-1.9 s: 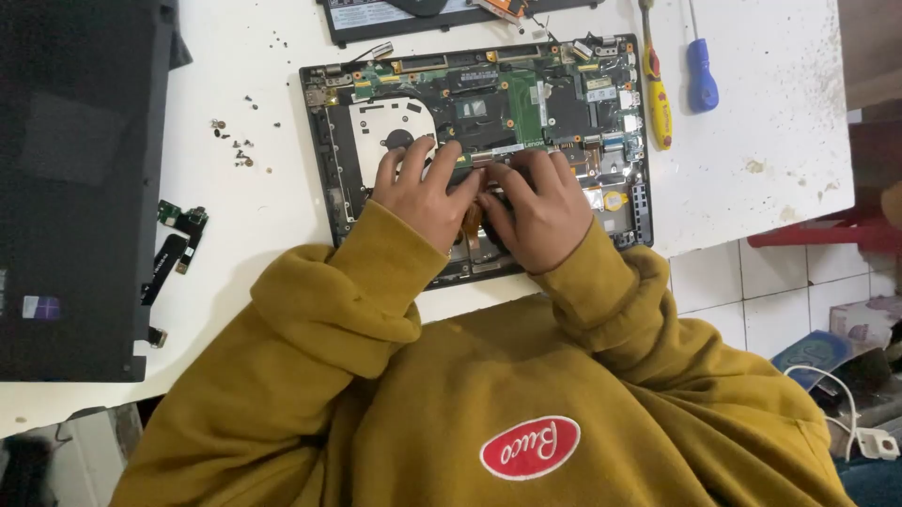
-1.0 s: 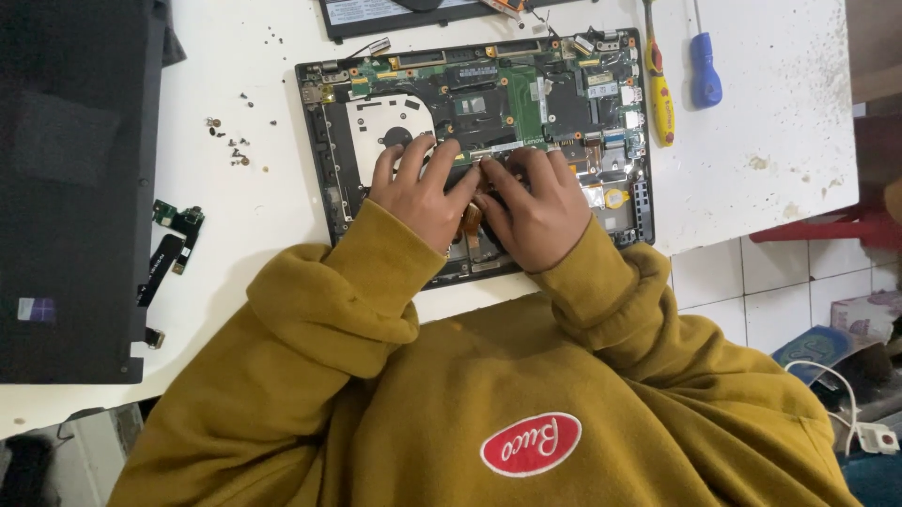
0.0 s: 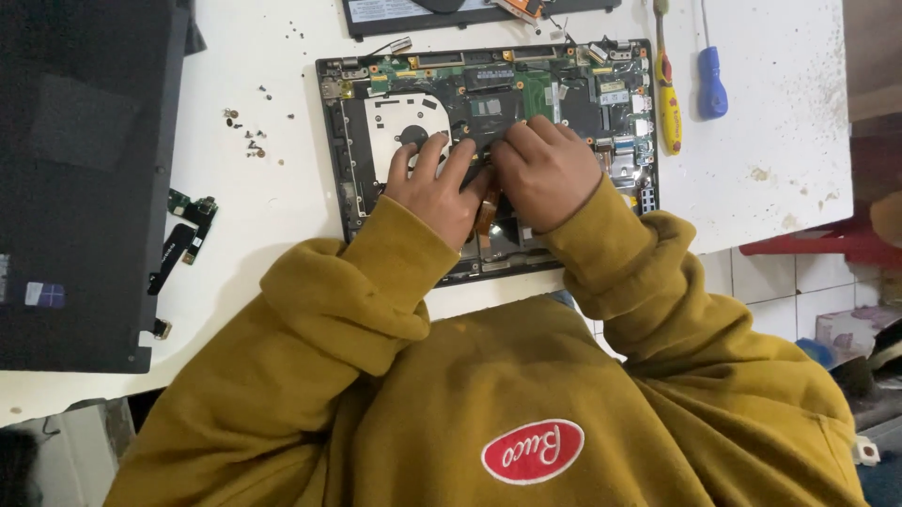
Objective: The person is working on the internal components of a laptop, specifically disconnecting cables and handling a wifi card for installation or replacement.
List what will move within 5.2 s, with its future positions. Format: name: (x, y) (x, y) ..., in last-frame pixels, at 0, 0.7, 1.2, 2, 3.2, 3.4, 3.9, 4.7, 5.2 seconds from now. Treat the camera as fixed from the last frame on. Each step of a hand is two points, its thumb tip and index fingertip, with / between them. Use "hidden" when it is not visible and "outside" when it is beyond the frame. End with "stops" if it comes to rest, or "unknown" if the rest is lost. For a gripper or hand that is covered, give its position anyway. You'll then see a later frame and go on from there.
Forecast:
left hand: (465, 191)/(480, 174) (472, 199)/(488, 176) (467, 201)/(488, 176) (469, 195)/(484, 175) (464, 194)/(489, 170) (462, 193)/(488, 169) (465, 189)/(491, 167) (451, 165)/(466, 140) (410, 169)/(418, 136)
right hand: (498, 154)/(512, 164) (508, 168)/(510, 169) (507, 173)/(503, 168) (511, 164)/(509, 158) (504, 154)/(511, 158) (504, 155)/(506, 157) (502, 162)/(508, 168) (511, 206)/(494, 199) (570, 259)/(536, 231)

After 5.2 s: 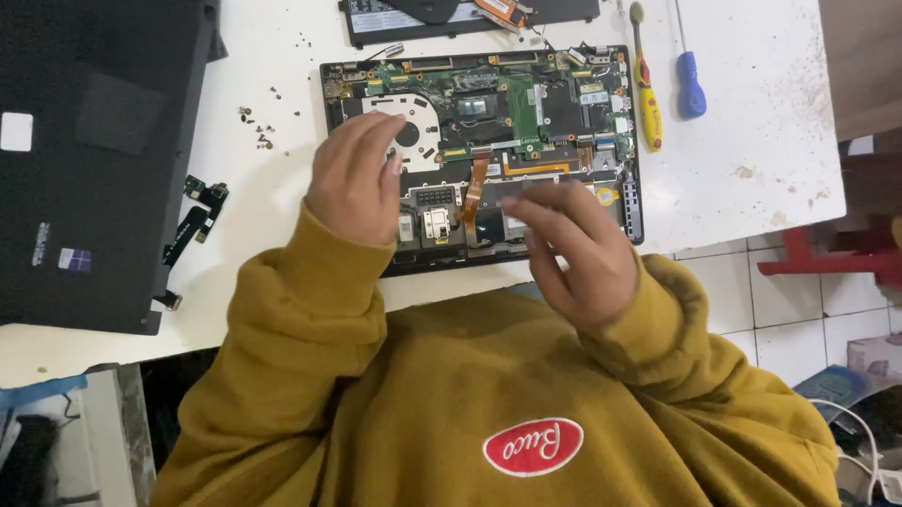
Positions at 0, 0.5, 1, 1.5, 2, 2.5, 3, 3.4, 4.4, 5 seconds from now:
left hand: (395, 155)/(401, 124) (356, 195)/(359, 166) (366, 184)/(362, 171) (386, 201)/(387, 189) (369, 202)/(363, 187) (347, 93)/(362, 58) (353, 73)/(369, 40) (340, 70)/(356, 55) (323, 75)/(349, 73) (348, 85)/(374, 84)
right hand: (532, 229)/(498, 202) (569, 337)/(542, 310) (512, 242)/(488, 245) (462, 214)/(457, 211) (465, 215)/(458, 197) (467, 212)/(455, 194) (482, 188)/(463, 166) (419, 86)/(416, 72) (411, 80)/(418, 79) (396, 90)/(396, 59)

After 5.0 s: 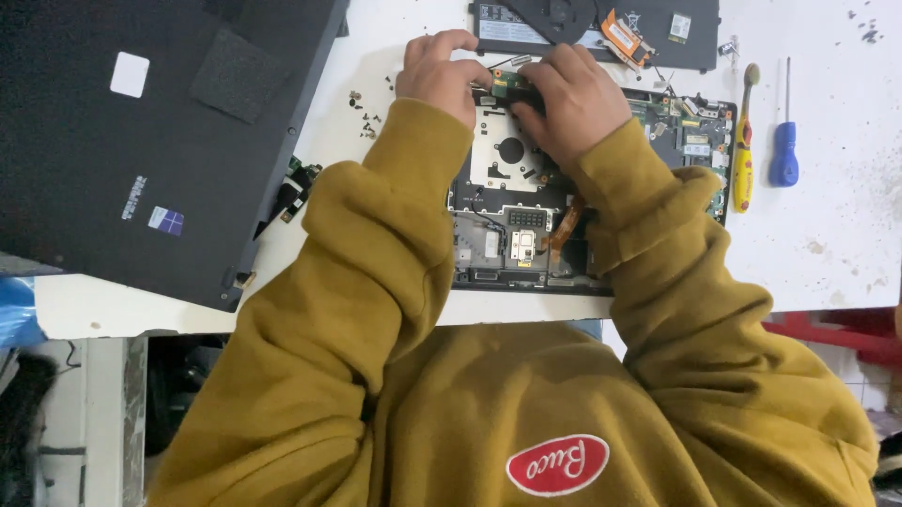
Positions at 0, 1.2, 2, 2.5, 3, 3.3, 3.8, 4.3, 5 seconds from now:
left hand: (460, 88)/(487, 92) (462, 104)/(472, 101) (471, 102)/(475, 102) (476, 102)/(486, 100) (481, 105)/(486, 89) (481, 106)/(484, 91) (478, 104)/(482, 99) (480, 103)/(482, 90) (483, 104)/(486, 90)
right hand: (518, 106)/(528, 76) (518, 99)/(532, 75) (516, 106)/(525, 85) (513, 101)/(512, 89) (507, 94)/(508, 93) (508, 93)/(510, 94) (510, 86)/(510, 94) (513, 81)/(507, 93) (506, 86)/(505, 95)

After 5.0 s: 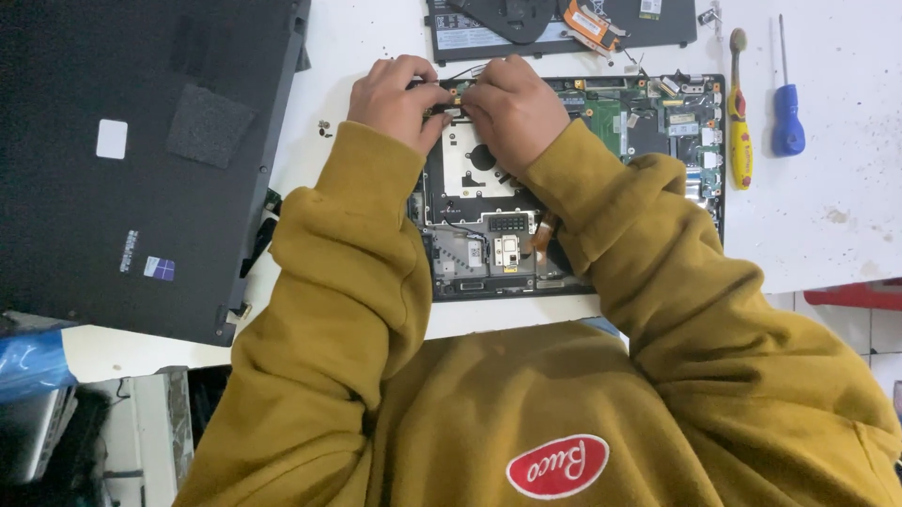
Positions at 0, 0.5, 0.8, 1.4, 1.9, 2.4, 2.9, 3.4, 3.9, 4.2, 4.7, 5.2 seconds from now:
left hand: (448, 114)/(448, 99) (435, 102)/(446, 102) (436, 109)/(445, 108) (446, 114)/(441, 104) (448, 115)/(441, 99) (447, 117)/(444, 93) (444, 120)/(442, 101) (445, 119)/(439, 104) (446, 118)/(440, 103) (444, 114)/(441, 94) (445, 96)/(455, 92) (441, 92)/(451, 95)

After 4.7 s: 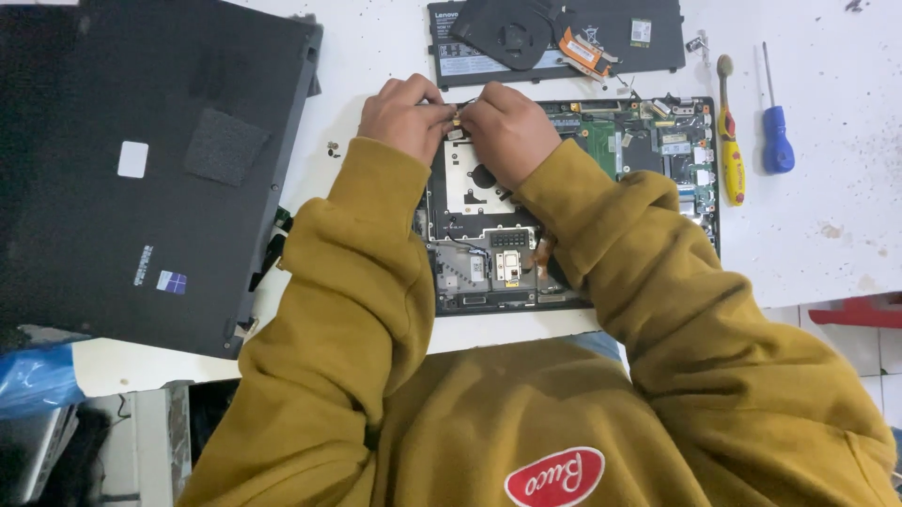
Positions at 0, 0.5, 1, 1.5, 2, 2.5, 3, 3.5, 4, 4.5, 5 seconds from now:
left hand: (448, 119)/(456, 115) (444, 116)/(453, 118) (444, 115)/(453, 113) (441, 113)/(453, 113) (449, 115)/(456, 114) (443, 114)/(452, 116) (442, 121)/(445, 119) (430, 120)/(452, 118) (439, 129)/(452, 117) (431, 121)/(451, 111) (426, 124)/(456, 107)
right hand: (473, 109)/(471, 120) (471, 109)/(470, 120) (470, 113)/(475, 127) (470, 112)/(480, 127) (481, 116)/(479, 130) (479, 122)/(471, 129) (495, 117)/(474, 119) (479, 121)/(467, 119) (480, 123)/(470, 118) (507, 102)/(493, 96) (490, 99)/(486, 89)

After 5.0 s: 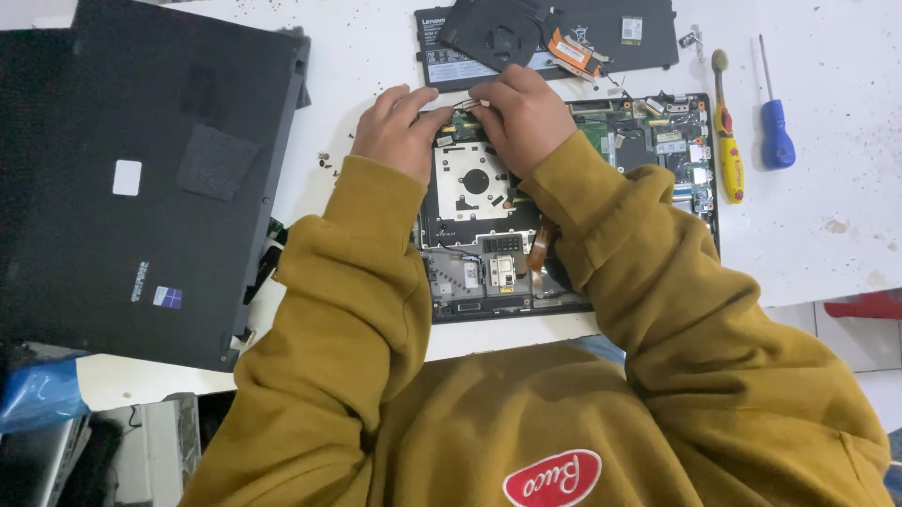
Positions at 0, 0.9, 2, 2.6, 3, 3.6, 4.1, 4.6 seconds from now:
black cable with silver connector: (471, 103) (449, 109) (447, 127) stops
left hand: (417, 131)/(446, 112) (435, 111)/(441, 101) (433, 130)/(443, 119) stops
right hand: (479, 103)/(475, 94) (467, 107)/(455, 101) (475, 107)/(466, 113) (490, 106)/(457, 111) (486, 111)/(459, 112) (489, 110)/(462, 118) (476, 122)/(464, 120) (468, 119)/(468, 121)

